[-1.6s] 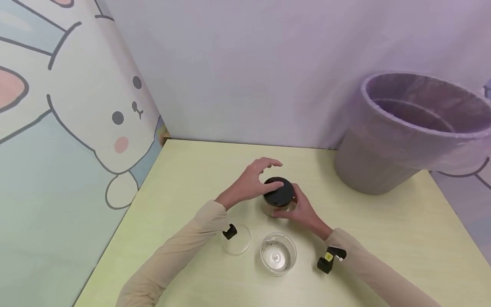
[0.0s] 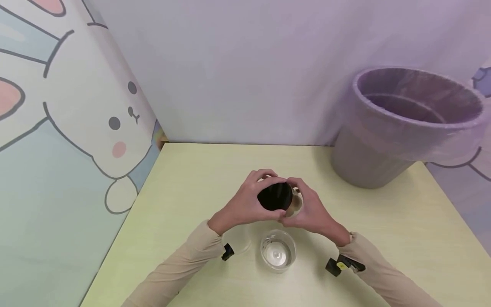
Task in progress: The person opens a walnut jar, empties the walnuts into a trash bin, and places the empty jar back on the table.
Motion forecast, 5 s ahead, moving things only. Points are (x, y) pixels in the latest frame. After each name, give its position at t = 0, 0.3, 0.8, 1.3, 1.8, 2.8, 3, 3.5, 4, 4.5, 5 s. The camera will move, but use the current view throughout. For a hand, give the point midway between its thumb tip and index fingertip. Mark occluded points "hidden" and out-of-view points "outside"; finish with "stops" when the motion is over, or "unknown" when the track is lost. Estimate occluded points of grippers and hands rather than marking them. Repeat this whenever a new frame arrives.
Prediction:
left hand: (287, 200) (283, 193) (277, 190) (271, 205) (278, 196) (272, 211) (274, 210) (281, 200) (278, 213) (274, 213) (279, 202)

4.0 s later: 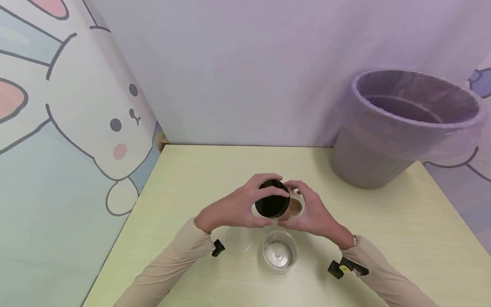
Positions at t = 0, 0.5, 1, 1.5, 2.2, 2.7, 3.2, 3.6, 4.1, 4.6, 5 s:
left hand: (280, 213) (275, 212) (280, 202) (275, 212) (276, 209) (278, 205) (279, 207) (274, 216) (279, 209) (278, 208) (276, 205)

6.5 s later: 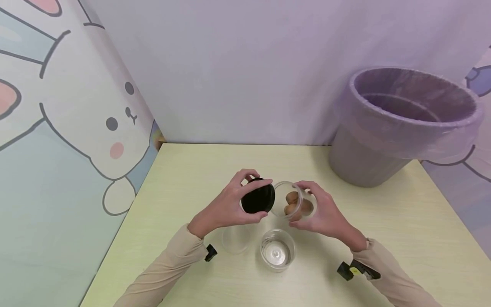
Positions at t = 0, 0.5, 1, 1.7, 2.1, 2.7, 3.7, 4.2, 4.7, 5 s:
clear walnut jar: (293, 202) (297, 202) (304, 202) (312, 200) (315, 201) (322, 200) (334, 197) (344, 196) (355, 195) (364, 194)
black jar lid: (258, 197) (258, 197) (262, 199) (268, 201) (270, 204) (272, 206) stops
left hand: (269, 201) (268, 200) (271, 202) (278, 205) (279, 207) (281, 209) (282, 213) (280, 211) (284, 193) (286, 180)
right hand: (294, 207) (298, 207) (305, 206) (313, 206) (317, 206) (324, 206) (338, 204) (348, 204) (358, 202) (366, 201)

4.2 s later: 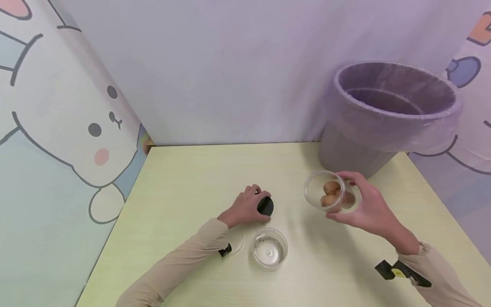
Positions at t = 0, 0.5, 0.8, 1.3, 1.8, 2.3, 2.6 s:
clear walnut jar: (332, 193) (342, 191) (350, 189) (365, 185) (384, 179) (395, 171) (407, 165)
left hand: (271, 210) (274, 192) (275, 179) (282, 163) (296, 147) (313, 129) (321, 120)
right hand: (336, 200) (345, 198) (353, 196) (369, 192) (390, 186) (401, 179) (416, 173)

